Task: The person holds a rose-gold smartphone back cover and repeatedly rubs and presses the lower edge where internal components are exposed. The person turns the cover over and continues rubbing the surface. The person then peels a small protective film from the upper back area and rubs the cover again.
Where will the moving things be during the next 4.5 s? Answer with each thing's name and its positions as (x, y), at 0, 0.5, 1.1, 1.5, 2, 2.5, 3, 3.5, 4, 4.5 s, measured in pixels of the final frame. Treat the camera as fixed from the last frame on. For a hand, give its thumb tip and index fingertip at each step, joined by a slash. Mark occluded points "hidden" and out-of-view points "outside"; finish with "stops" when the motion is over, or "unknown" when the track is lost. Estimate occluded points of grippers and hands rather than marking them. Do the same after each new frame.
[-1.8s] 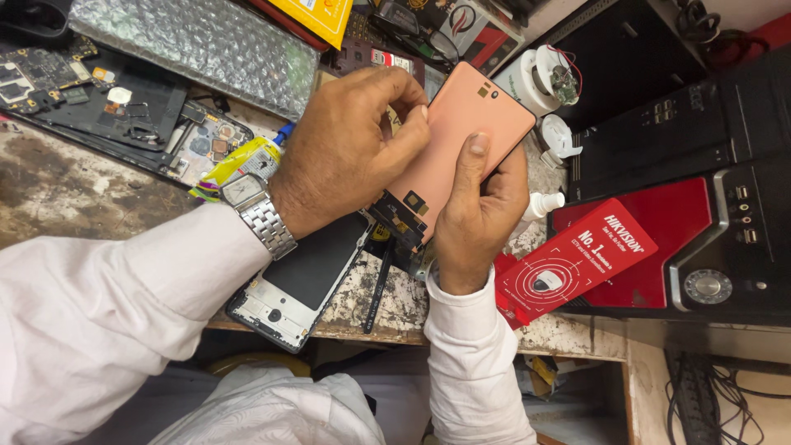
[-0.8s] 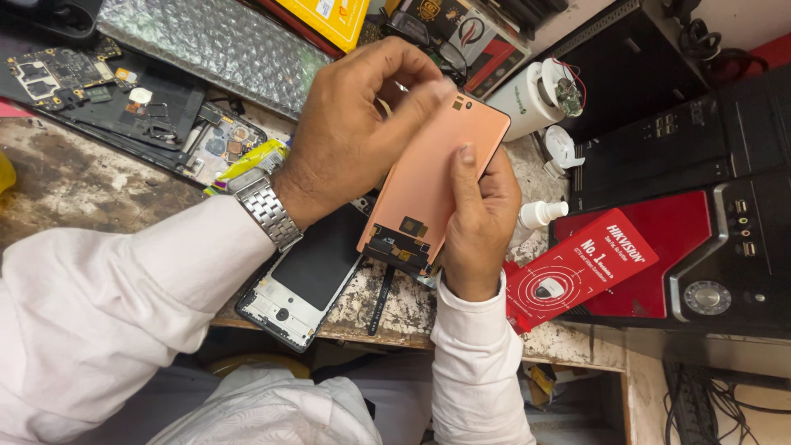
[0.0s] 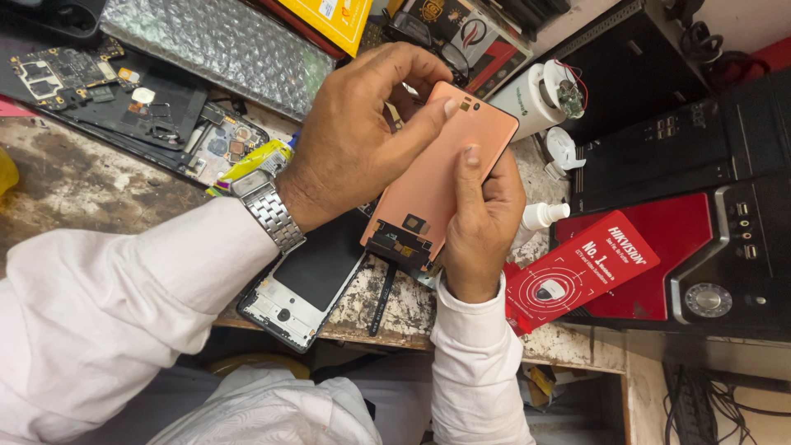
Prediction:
rose-gold smartphone panel: (440, 177) (439, 177) (441, 176) (439, 177) (445, 176) (476, 157) (463, 158) (463, 157) (468, 160) (474, 134)
left hand: (446, 102)/(441, 82) (439, 99)/(437, 81) (428, 87)/(435, 77) (436, 95)/(435, 84) (418, 77)/(441, 65) (443, 109)/(445, 104) (439, 117)/(428, 112) (440, 118)/(429, 113) (447, 90)/(444, 135) (438, 67)/(516, 134)
right hand: (475, 152)/(464, 127) (471, 150)/(463, 124) (472, 151)/(460, 126) (469, 153)/(461, 124) (486, 147)/(471, 119) (523, 140)/(507, 116) (494, 146)/(479, 133) (495, 143)/(478, 141) (524, 140)/(502, 112) (548, 124)/(504, 97)

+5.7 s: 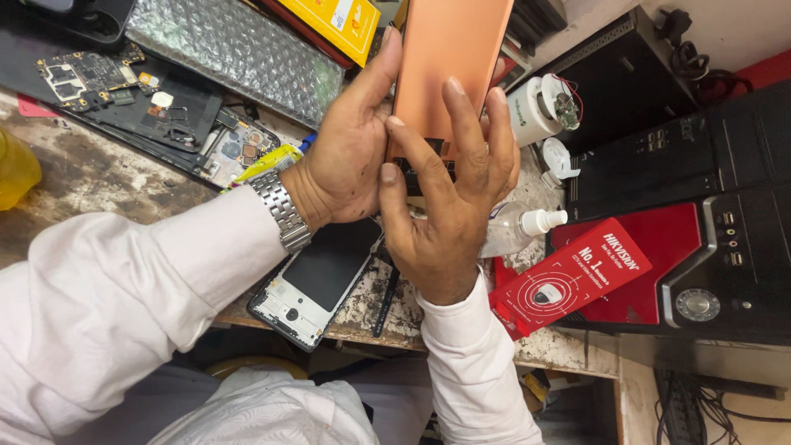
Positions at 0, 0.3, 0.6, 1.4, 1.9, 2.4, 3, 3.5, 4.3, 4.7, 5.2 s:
rose-gold smartphone panel: (447, 72) (452, 72) (452, 72) (444, 73) (444, 70) (446, 70) (426, 58) (412, 46) (399, 47) (394, 46) (393, 47)
left hand: (382, 33)/(482, 47) (386, 31)/(485, 50) (384, 34)/(472, 46) (381, 29)/(478, 43) (377, 26)/(474, 37) (382, 32)/(472, 42) (356, 4)/(474, 29) outside/(451, 14) outside/(440, 19) outside/(437, 10) outside/(429, 15)
right hand: (393, 168)/(394, 124) (394, 169)/(397, 125) (394, 171)/(395, 122) (391, 174)/(387, 123) (412, 169)/(392, 130) (409, 167)/(391, 114) (461, 174)/(497, 121) (370, 182)/(369, 138) (413, 175)/(408, 168) (429, 170)/(444, 161) (406, 184)/(413, 181)

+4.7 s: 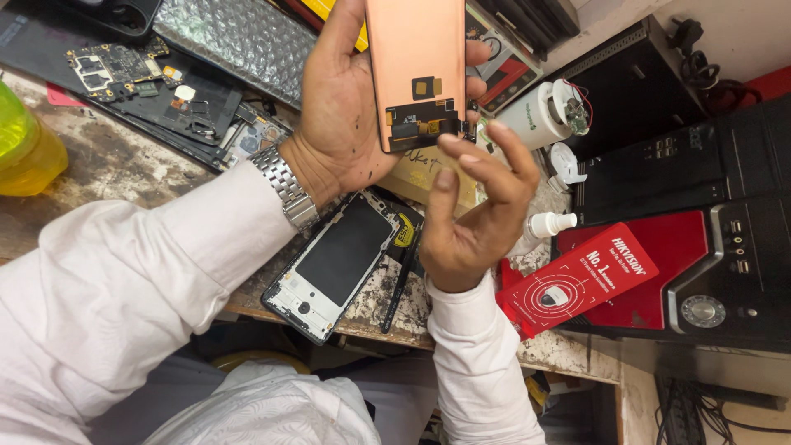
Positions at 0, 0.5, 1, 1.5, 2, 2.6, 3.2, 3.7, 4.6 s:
rose-gold smartphone panel: (418, 44) (416, 45) (407, 42) (410, 46) (410, 44) (417, 51) (430, 57) (436, 60) (458, 68)
left hand: outside/(460, 11) outside/(452, 16) outside/(446, 6) outside/(447, 12) outside/(448, 11) outside/(456, 14) outside/(471, 28) outside/(485, 25) (402, 14)/(496, 61)
right hand: (446, 166)/(463, 157) (423, 179)/(432, 175) (478, 181)/(491, 183) (454, 181)/(465, 158) (449, 177)/(456, 143) (450, 181)/(468, 151) (427, 177)/(440, 137) (506, 181)/(531, 173) (514, 123)/(538, 111)

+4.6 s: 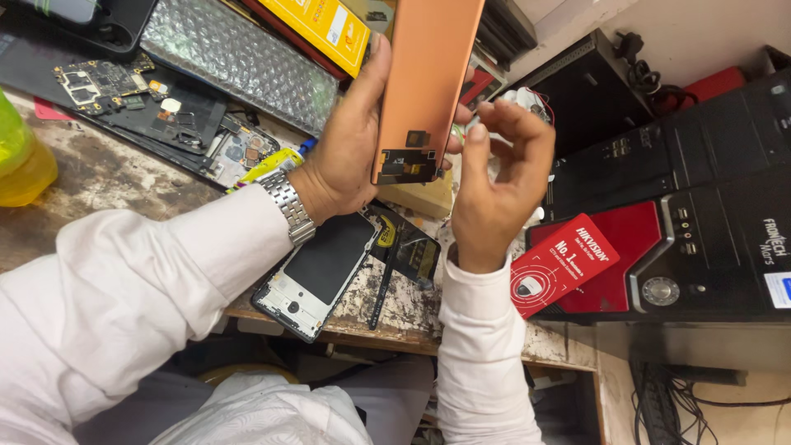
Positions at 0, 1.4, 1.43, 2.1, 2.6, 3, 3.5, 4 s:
rose-gold smartphone panel: (424, 77) (428, 93) (428, 92) (425, 87) (420, 87) (417, 78) (416, 77) (430, 96)
left hand: (371, 31)/(458, 69) (383, 55)/(456, 86) (381, 54)/(455, 85) (377, 49)/(444, 67) (375, 51)/(441, 65) (365, 45)/(444, 65) (362, 41)/(445, 59) (372, 47)/(455, 60)
right hand: (478, 123)/(499, 111) (483, 114)/(488, 107) (480, 120)/(483, 109) (465, 150)/(455, 87) (461, 145)/(451, 80) (461, 149)/(443, 99) (465, 153)/(442, 133) (429, 139)/(413, 84)

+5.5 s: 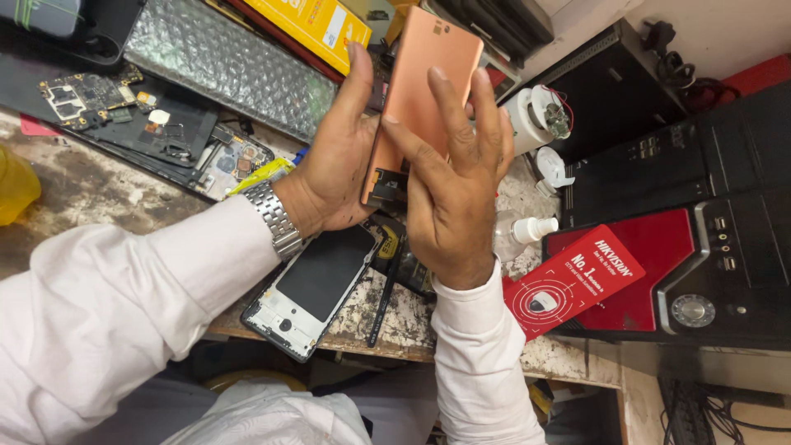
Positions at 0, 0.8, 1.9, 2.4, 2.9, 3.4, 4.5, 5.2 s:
rose-gold smartphone panel: (421, 111) (422, 109) (433, 143) (437, 143) (437, 138) (492, 132) (477, 126) (473, 132)
left hand: (348, 35)/(469, 86) (346, 40)/(459, 71) (377, 50)/(480, 107) (387, 59)/(471, 108) (383, 52)/(483, 148) (427, 97)/(440, 121) (412, 127)/(399, 124) (420, 131)/(409, 130)
right hand: (420, 161)/(387, 125) (413, 170)/(377, 142) (414, 147)/(418, 125) (409, 149)/(440, 102) (489, 132)/(566, 97) (510, 130)/(496, 119) (470, 133)/(465, 131) (470, 131)/(468, 130)

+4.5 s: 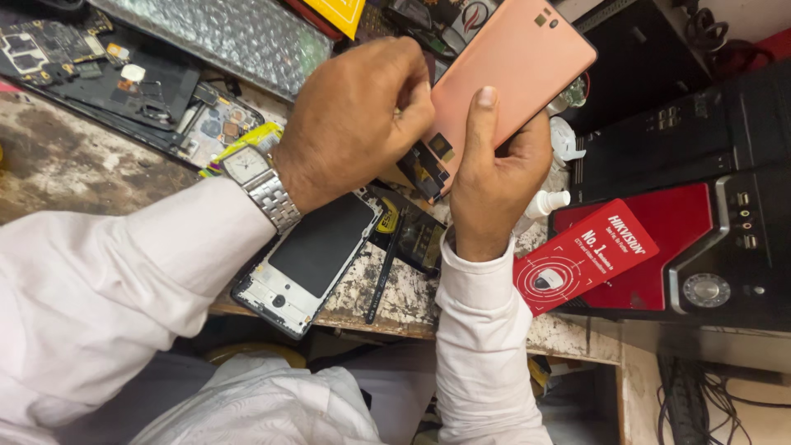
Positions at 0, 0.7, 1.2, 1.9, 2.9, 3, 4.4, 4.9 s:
left hand: (424, 93)/(408, 89) (432, 99)/(420, 97) (423, 98)/(403, 99) (432, 96)/(424, 97) stops
right hand: (488, 102)/(483, 100) (489, 99)/(485, 99) (483, 100)/(481, 98) (491, 99)/(488, 98) (507, 96)/(497, 104) (508, 100)/(500, 101) (499, 101)/(493, 101) (489, 99)/(488, 99)

